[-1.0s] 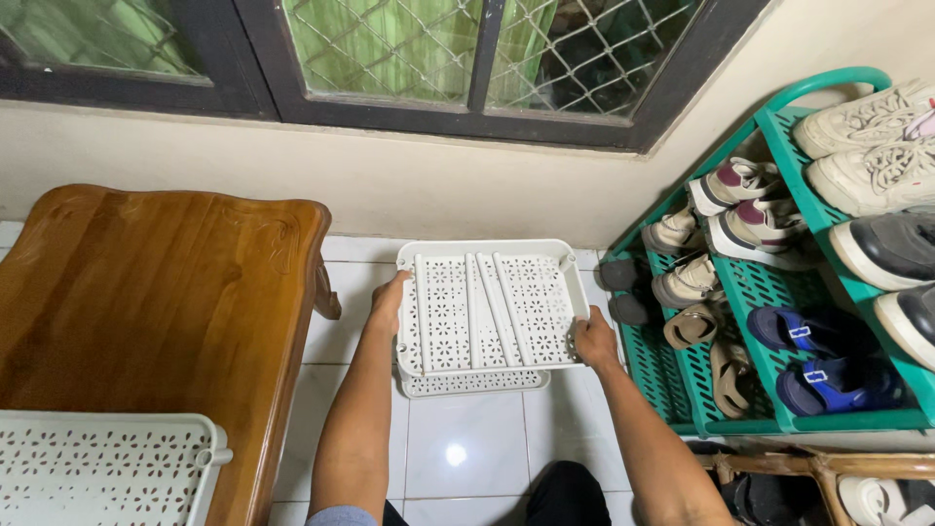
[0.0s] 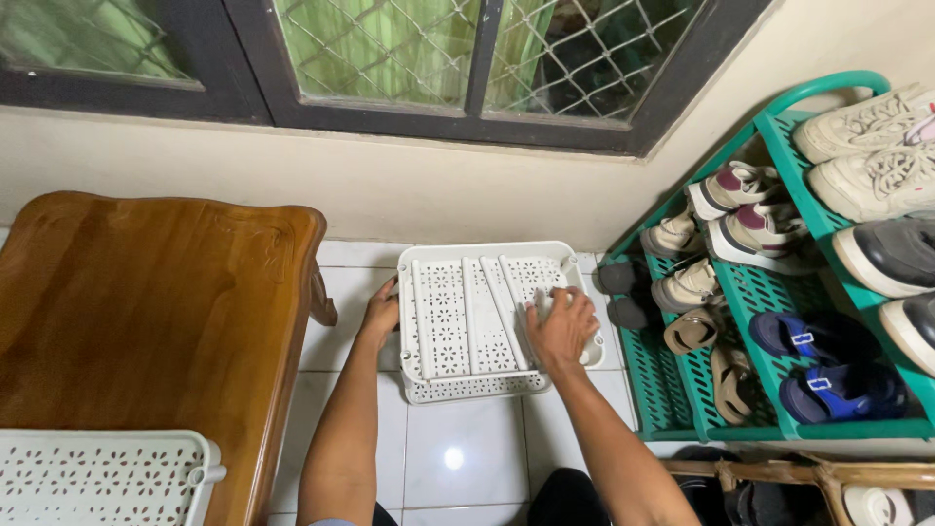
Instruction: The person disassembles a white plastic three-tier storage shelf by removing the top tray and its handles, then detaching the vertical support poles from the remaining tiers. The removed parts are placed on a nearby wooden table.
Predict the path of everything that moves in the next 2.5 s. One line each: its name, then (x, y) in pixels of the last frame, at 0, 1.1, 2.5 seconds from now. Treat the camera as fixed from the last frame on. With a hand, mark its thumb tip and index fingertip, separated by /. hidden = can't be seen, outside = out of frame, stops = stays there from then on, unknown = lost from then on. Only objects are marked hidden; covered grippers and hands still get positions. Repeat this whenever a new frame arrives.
white perforated plastic tray with loose poles: (494, 313) (523, 314) (500, 316)
left hand: (408, 288)/(398, 272) (416, 308)/(420, 303) (418, 297)/(405, 282)
right hand: (528, 309)/(554, 291) (418, 311)/(433, 310) (587, 305)/(603, 297)

